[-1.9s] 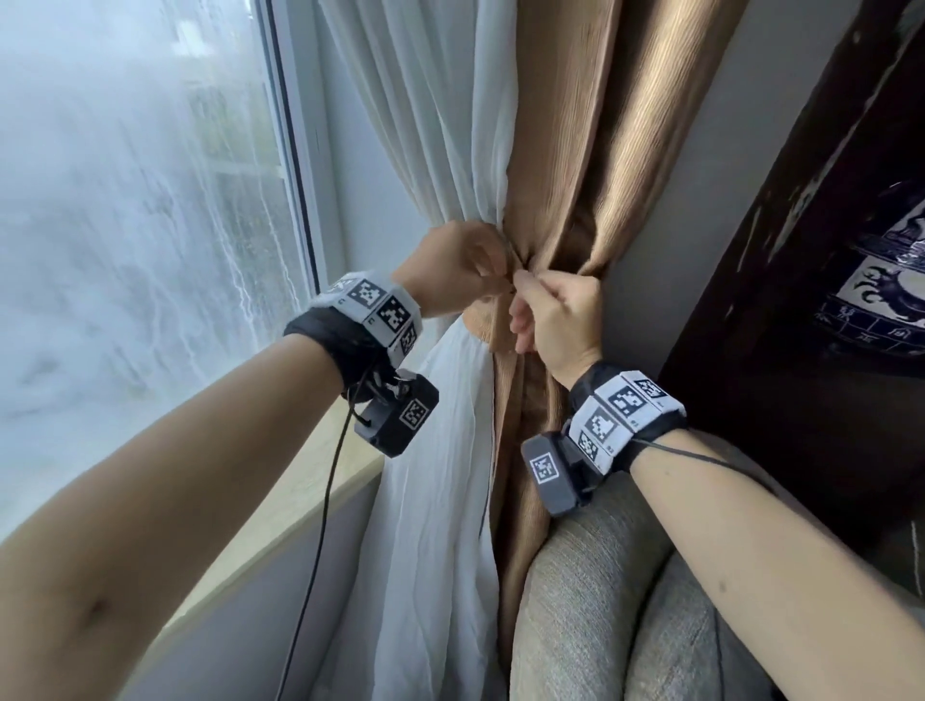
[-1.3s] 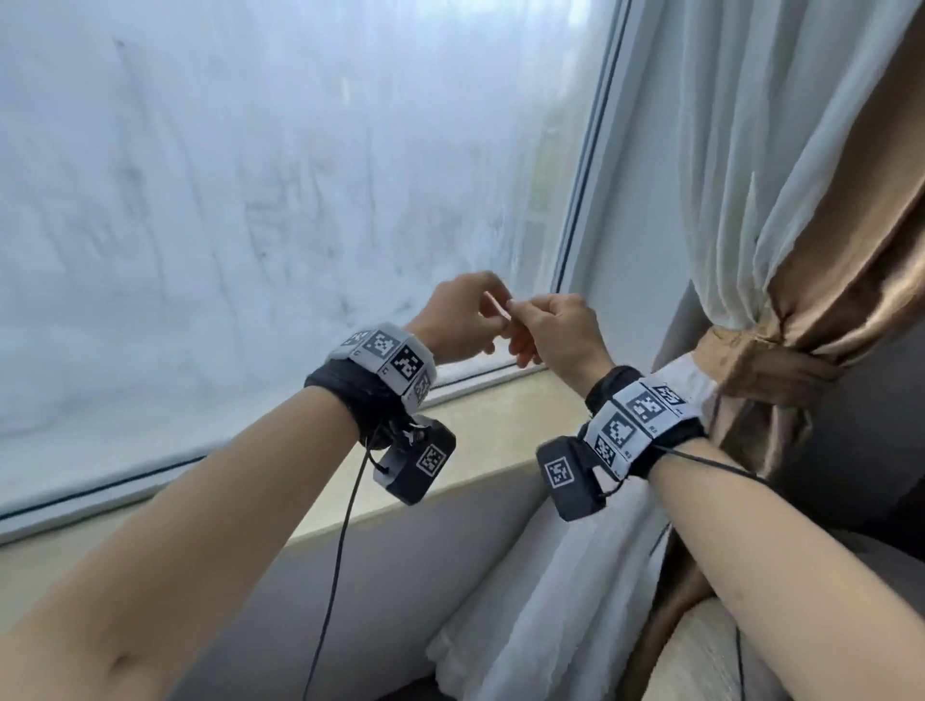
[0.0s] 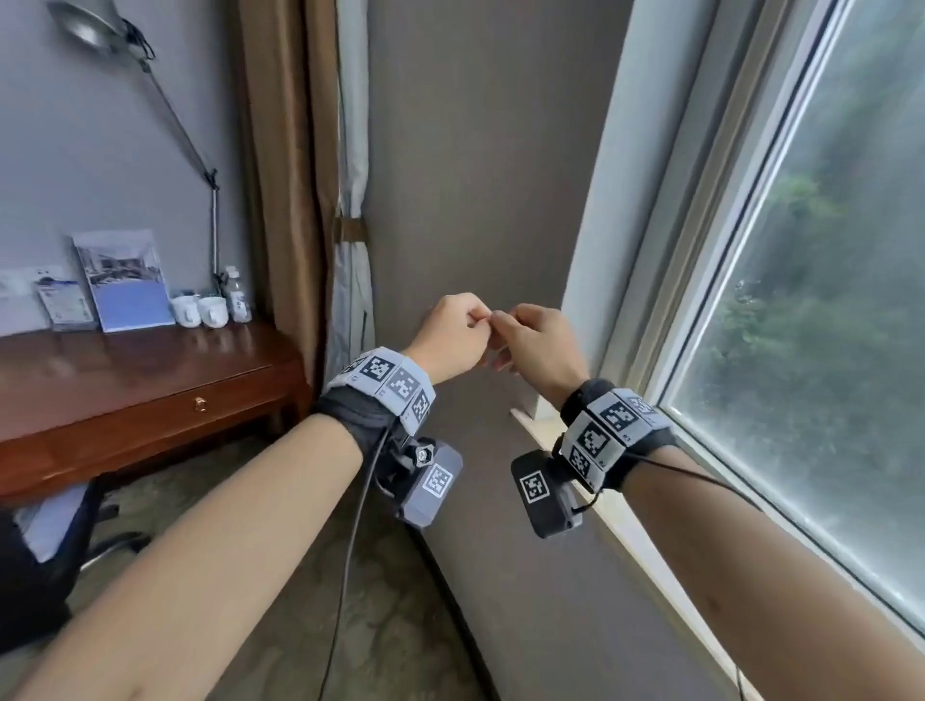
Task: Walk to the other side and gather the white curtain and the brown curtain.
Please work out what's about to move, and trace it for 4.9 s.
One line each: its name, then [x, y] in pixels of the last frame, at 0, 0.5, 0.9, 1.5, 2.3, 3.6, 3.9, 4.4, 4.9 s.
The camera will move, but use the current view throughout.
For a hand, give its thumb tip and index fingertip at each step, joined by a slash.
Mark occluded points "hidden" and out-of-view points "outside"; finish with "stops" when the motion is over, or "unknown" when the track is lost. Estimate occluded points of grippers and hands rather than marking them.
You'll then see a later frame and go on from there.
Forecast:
brown and white curtains: [311, 181] [311, 181] [311, 181] [326, 155] [309, 166] [308, 175] [307, 179] [301, 173] [301, 165]
left hand: [490, 326]/[498, 339] [368, 238]/[378, 243] [341, 196]/[345, 197] [343, 168]/[314, 159] [310, 173]/[299, 164] [310, 161]/[293, 164] [297, 169]/[296, 176] [300, 170]/[295, 175] [296, 169]/[293, 165]
right hand: [500, 321]/[497, 348] [375, 234]/[376, 251] [354, 197]/[352, 205] [354, 183]/[348, 177] [321, 188]/[339, 180] [319, 181]/[350, 183] [337, 182]/[345, 191] [310, 176]/[339, 182] [331, 186]/[345, 186]

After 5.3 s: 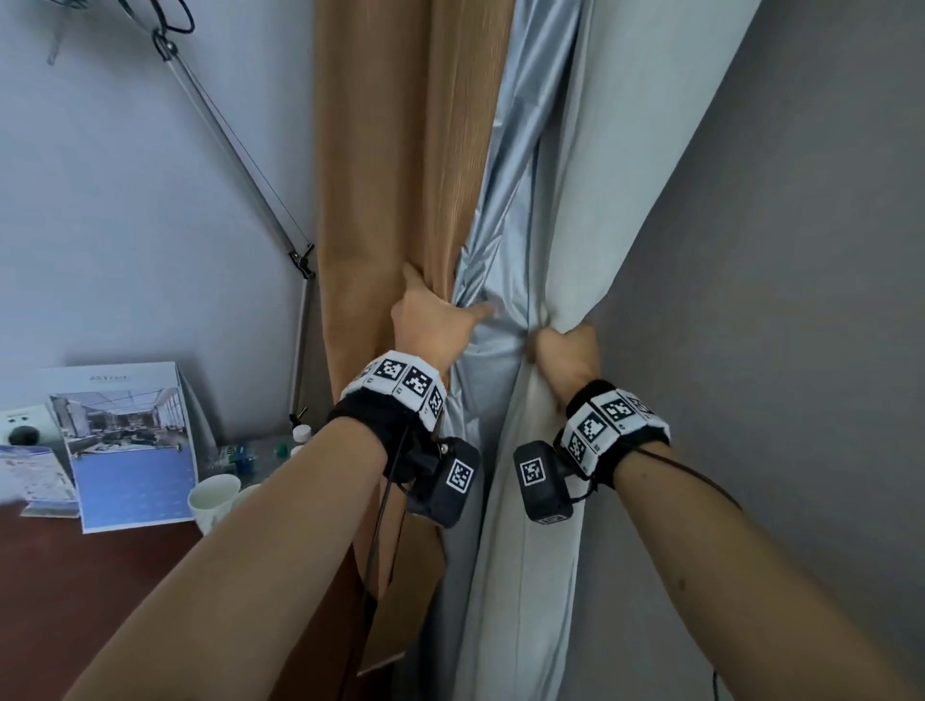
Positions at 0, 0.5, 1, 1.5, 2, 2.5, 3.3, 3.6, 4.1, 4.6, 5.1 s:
brown and white curtains: [470, 275] [487, 280] [519, 297] [496, 300] [474, 303] [483, 316] [472, 345] stops
left hand: [496, 296]/[414, 275] [495, 320]/[495, 329] [596, 349]/[543, 339] [509, 360]/[506, 332] [507, 368]/[490, 348] [511, 346]/[506, 341] [500, 434]/[496, 411] [517, 416]/[462, 374] [496, 433]/[488, 403] [506, 434]/[470, 383] [512, 445]/[505, 400]
right hand: [532, 335]/[533, 326] [508, 335]/[520, 321] [566, 359]/[553, 351] [507, 376]/[568, 327] [513, 384]/[503, 367] [467, 416]/[472, 367] [475, 408]/[480, 389] [476, 402]/[488, 393] [463, 401]/[494, 373] [475, 416]/[467, 389] [462, 416]/[467, 401]

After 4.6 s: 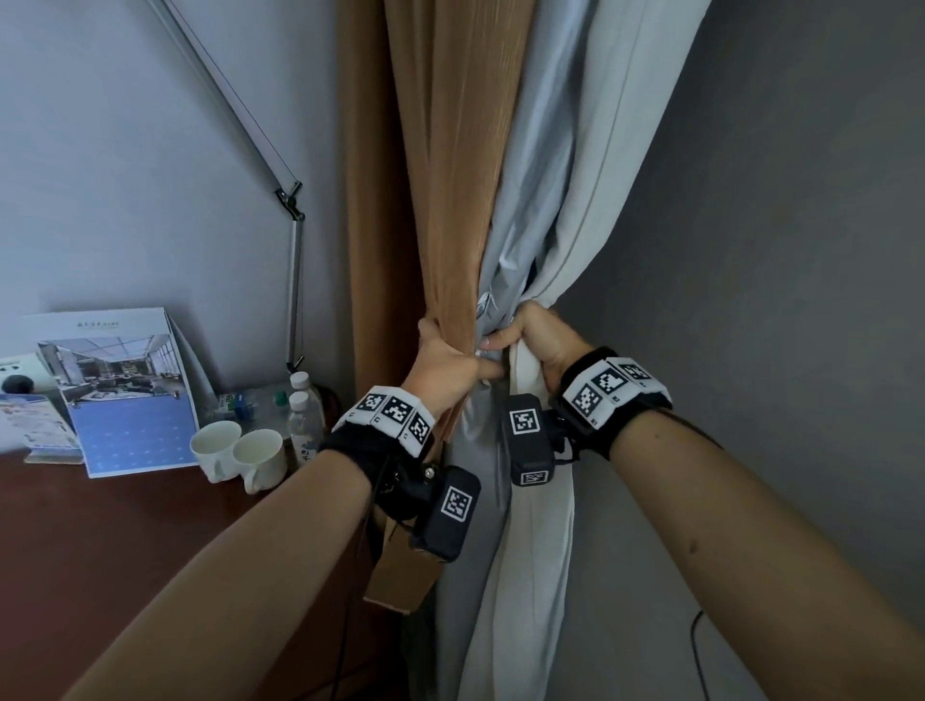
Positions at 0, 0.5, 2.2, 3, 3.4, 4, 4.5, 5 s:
brown and white curtains: [474, 282] [473, 283] [464, 283] [474, 286] [494, 278] [478, 273] [462, 257] [449, 247]
left hand: [506, 373]/[469, 324] [513, 383]/[505, 339] [488, 373]/[483, 346] [504, 369]/[493, 356] [515, 365]/[516, 334] [516, 356]/[488, 328] [478, 352]/[486, 320] [463, 330]/[473, 307]
right hand: [475, 353]/[466, 328] [461, 353]/[466, 340] [457, 423]/[450, 373] [472, 402]/[469, 363] [504, 333]/[506, 317] [488, 328]/[485, 315] [462, 315]/[462, 304] [451, 291]/[457, 286]

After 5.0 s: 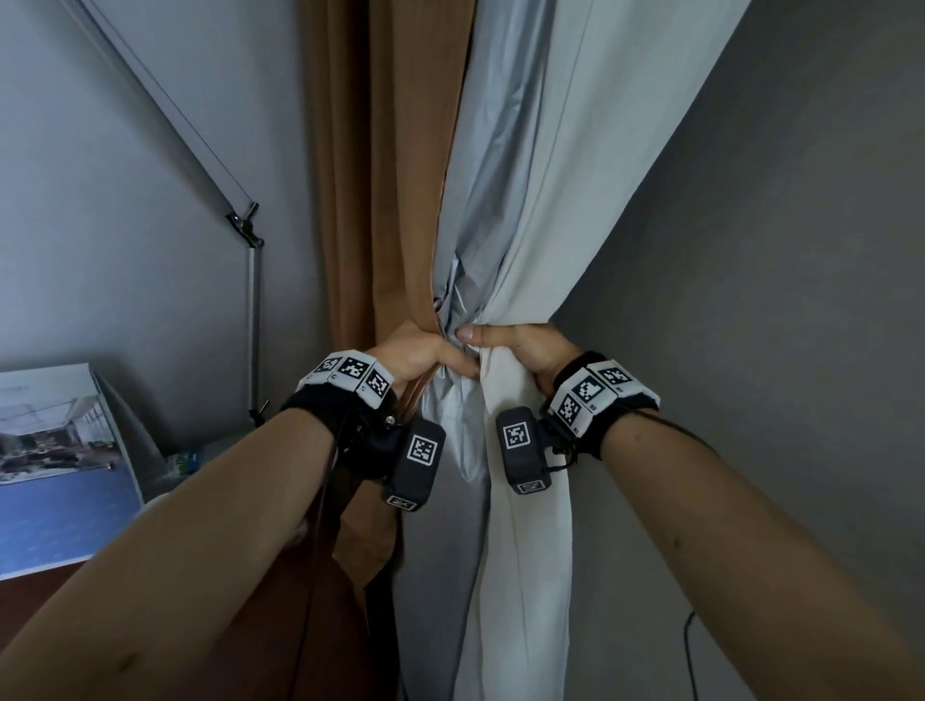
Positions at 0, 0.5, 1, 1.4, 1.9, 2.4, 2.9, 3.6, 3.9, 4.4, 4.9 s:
brown and white curtains: [451, 282] [467, 284] [482, 277] [487, 284] [469, 279] [487, 276] [464, 282] [451, 260] [445, 259] [447, 260] [463, 257]
left hand: [474, 382]/[482, 350] [495, 357]/[495, 339] [509, 359]/[503, 323] [512, 365]/[504, 332] [494, 373]/[462, 324] [504, 309]/[475, 299] [445, 253]/[478, 288] [401, 231]/[358, 255] [418, 253]/[431, 272] [430, 235]/[443, 279] [431, 235]/[390, 255]
right hand: [458, 336]/[461, 327] [477, 328]/[482, 319] [502, 340]/[503, 321] [467, 327]/[484, 314] [447, 318]/[469, 306] [484, 330]/[492, 318] [443, 326]/[448, 307] [433, 309]/[446, 290] [426, 300]/[444, 281] [441, 312]/[447, 292] [453, 309]/[461, 286]

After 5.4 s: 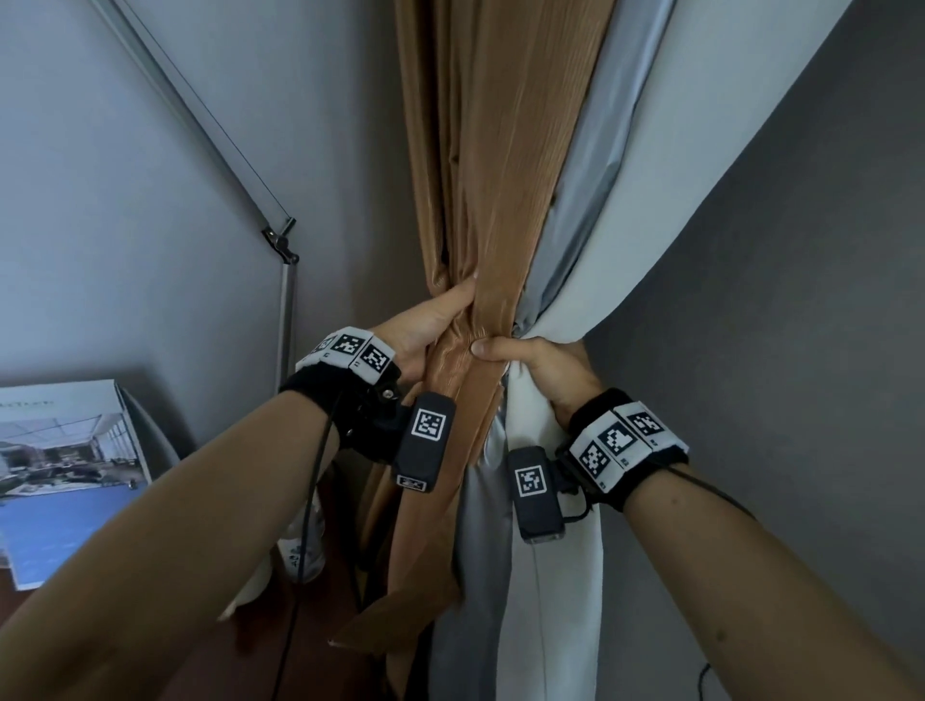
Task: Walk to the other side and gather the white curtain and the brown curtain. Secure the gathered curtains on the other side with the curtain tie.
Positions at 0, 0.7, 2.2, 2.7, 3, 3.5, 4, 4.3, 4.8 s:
brown and white curtains: [509, 289] [511, 310] [508, 338] [507, 346] [507, 351] [512, 356] [527, 361] [535, 355] [538, 348]
brown fabric curtain tie: [416, 581] [416, 581] [416, 581] [416, 581] [416, 581] [416, 581] [443, 555] [424, 486] [431, 413]
left hand: [481, 276]/[509, 311] [508, 364]/[509, 347] [510, 417]/[510, 373] unknown
right hand: [470, 350]/[487, 319] [485, 356]/[486, 340] unknown

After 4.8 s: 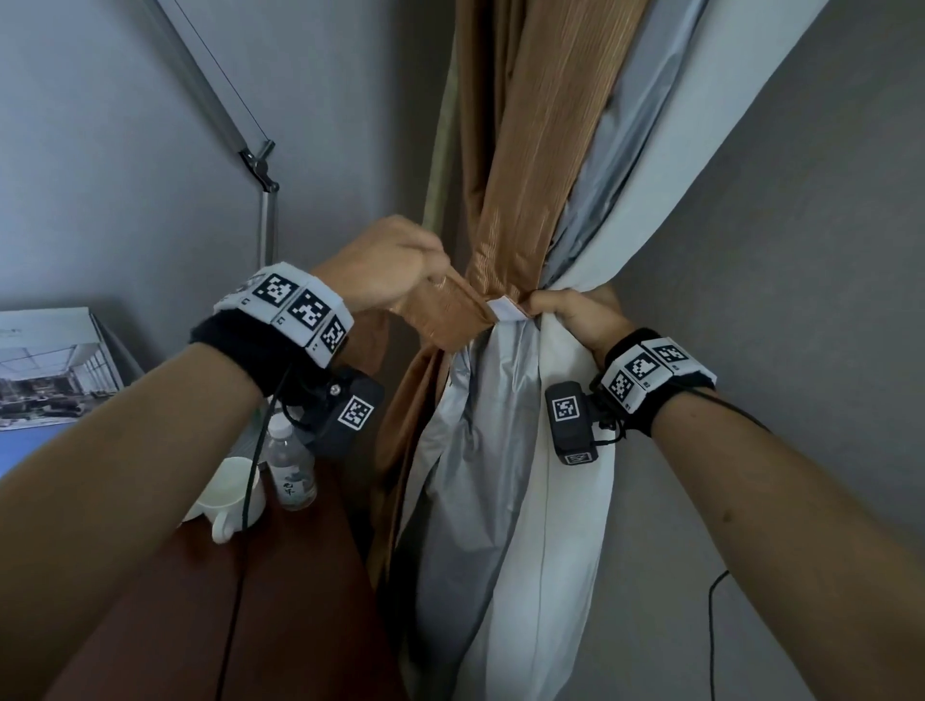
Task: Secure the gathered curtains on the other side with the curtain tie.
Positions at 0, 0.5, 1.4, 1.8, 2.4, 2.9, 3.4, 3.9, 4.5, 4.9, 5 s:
brown and white curtains: [535, 267] [529, 266] [533, 266] [527, 263] [523, 262] [533, 262] [539, 258] [533, 253] [521, 258] stops
brown fabric curtain tie: [445, 309] [452, 441] [461, 429] [448, 422] [449, 433] [470, 397] [535, 379] [531, 366] [524, 366] [520, 354] [519, 354]
left hand: [439, 271]/[435, 286] [503, 385]/[470, 405] [488, 310]/[481, 308] [456, 304]/[452, 299] [496, 330]/[452, 236] [502, 338]/[525, 315] [562, 330]/[552, 288] [547, 296]/[509, 265] [531, 305]/[503, 271] [525, 311]/[506, 273] [522, 311]/[503, 277]
right hand: [526, 311]/[531, 288] [515, 311]/[524, 289] [512, 328]/[515, 292] [517, 321]/[531, 290] [515, 323]/[528, 295] [522, 357]/[520, 319] [519, 315]/[543, 318] [532, 305]/[589, 280] [567, 390]/[554, 367] [574, 349]/[558, 343] [570, 346]/[558, 344]

